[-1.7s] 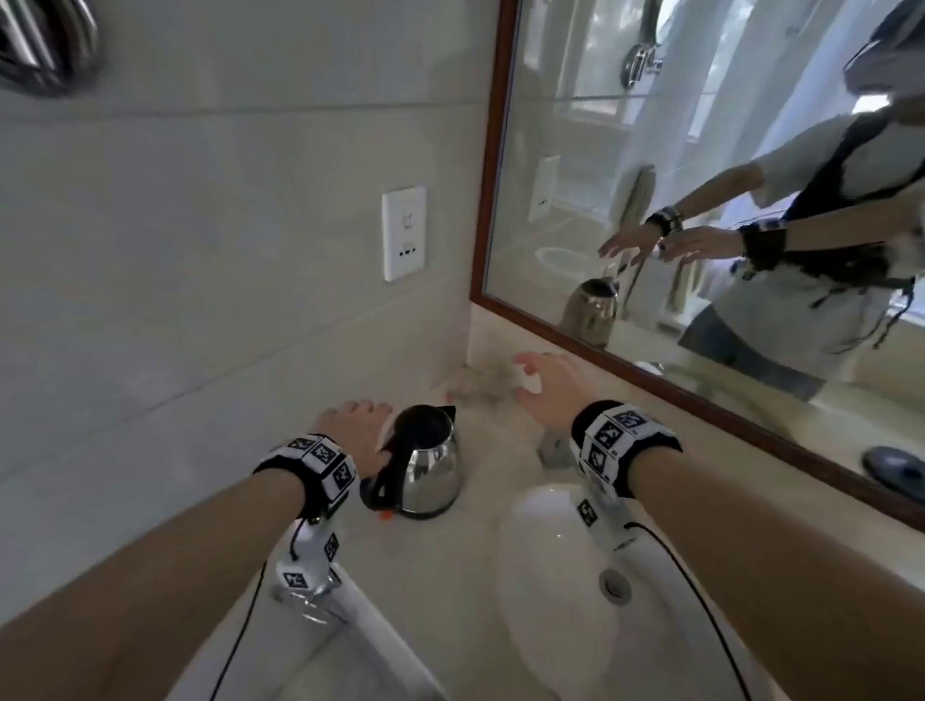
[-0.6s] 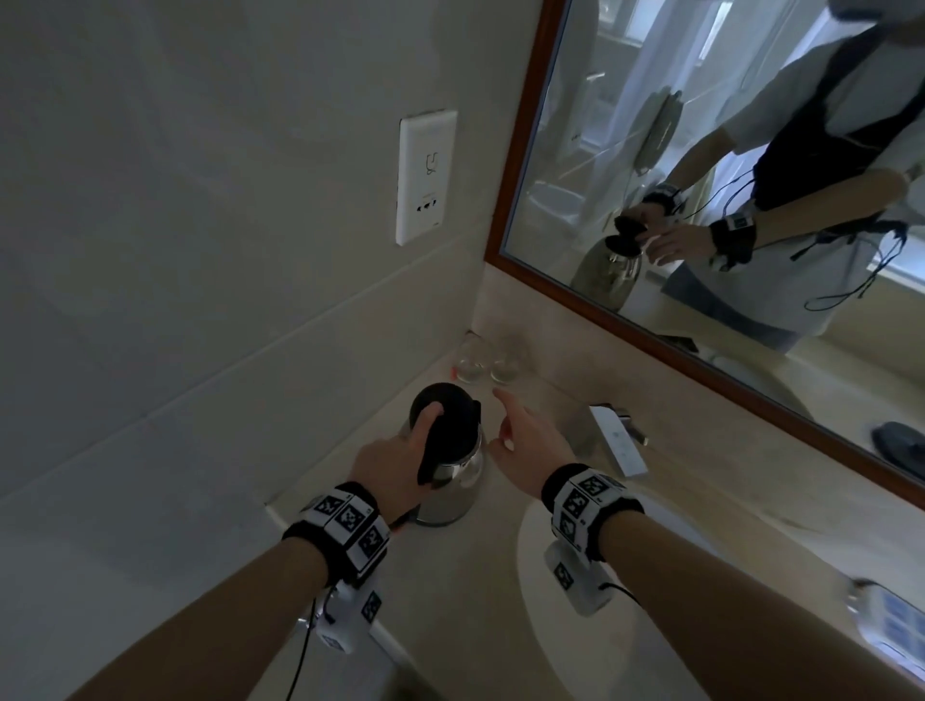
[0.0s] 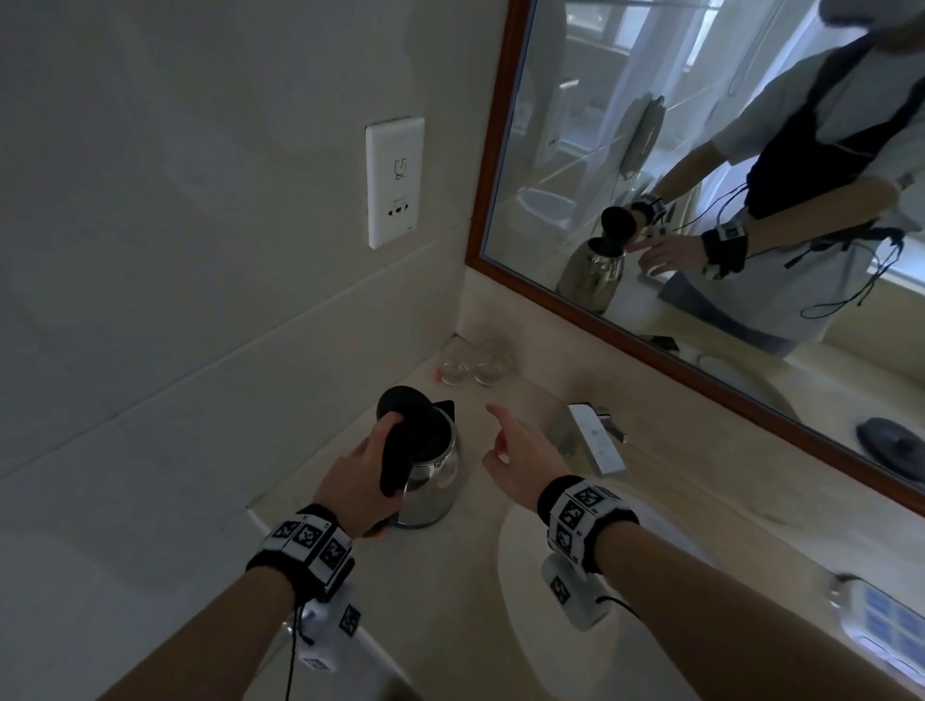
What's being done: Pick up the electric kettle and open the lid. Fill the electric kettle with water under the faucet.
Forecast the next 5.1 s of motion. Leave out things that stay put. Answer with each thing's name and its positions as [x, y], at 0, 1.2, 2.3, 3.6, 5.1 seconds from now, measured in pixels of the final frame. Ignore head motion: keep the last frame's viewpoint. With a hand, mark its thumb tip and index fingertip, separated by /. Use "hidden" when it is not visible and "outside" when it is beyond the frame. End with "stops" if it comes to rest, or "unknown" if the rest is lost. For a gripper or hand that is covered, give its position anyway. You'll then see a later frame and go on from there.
steel electric kettle with black lid and handle: [422, 467] [624, 568] [602, 501] stops
left hand: [401, 484]/[399, 414] [603, 580]/[591, 494] [581, 511]/[580, 447] stops
right hand: [488, 451]/[487, 402] [659, 463]/[664, 456] [617, 434]/[617, 444] stops

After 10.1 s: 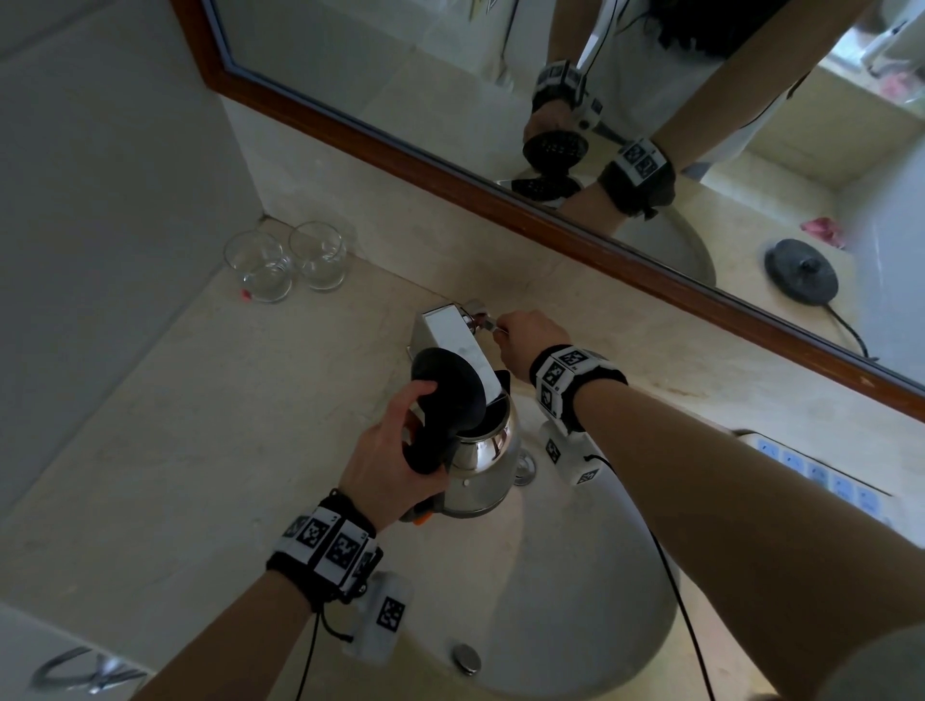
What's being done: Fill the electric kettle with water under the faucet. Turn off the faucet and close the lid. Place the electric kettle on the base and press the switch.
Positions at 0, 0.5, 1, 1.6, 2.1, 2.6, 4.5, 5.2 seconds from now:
steel electric kettle with black lid and handle: [468, 451] [474, 450] [495, 441] [510, 456] [595, 478] [699, 499] outside outside
left hand: [448, 467]/[435, 386] [454, 469]/[445, 387] [471, 478]/[468, 394] [516, 493]/[505, 421] [629, 485]/[603, 420] [668, 495]/[643, 455] outside unknown
right hand: [500, 331]/[502, 339] [501, 353]/[509, 356] [420, 533]/[416, 508] [445, 535]/[452, 531] [507, 563]/[531, 572] [621, 593]/[656, 610] outside outside

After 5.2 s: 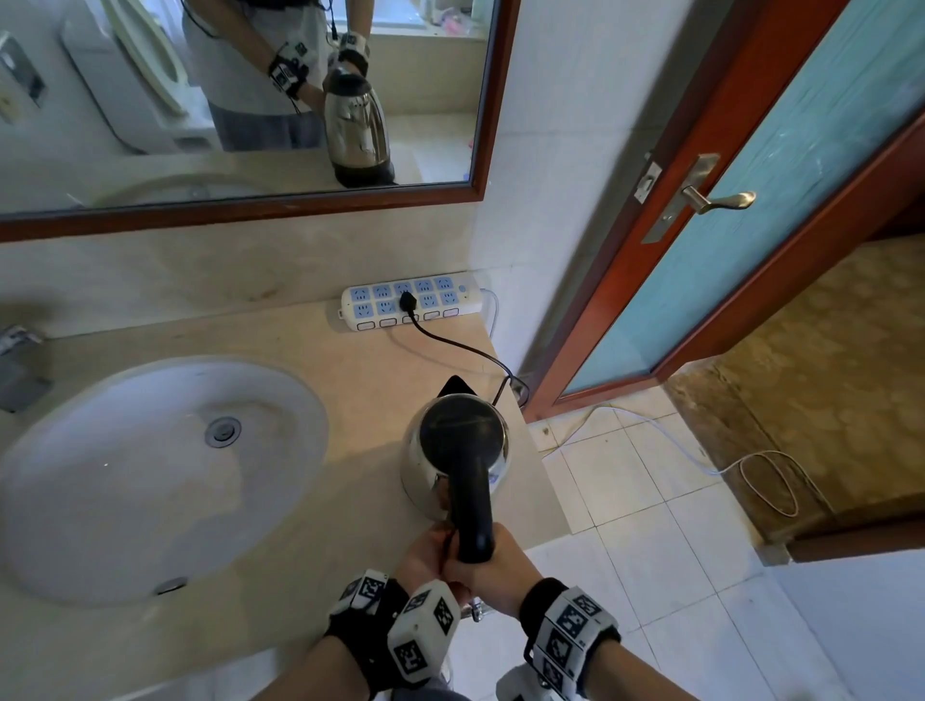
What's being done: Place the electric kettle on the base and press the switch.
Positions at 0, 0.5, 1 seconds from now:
right hand: [444, 575]/[443, 560] [448, 557]/[453, 549] [487, 555]/[485, 525]

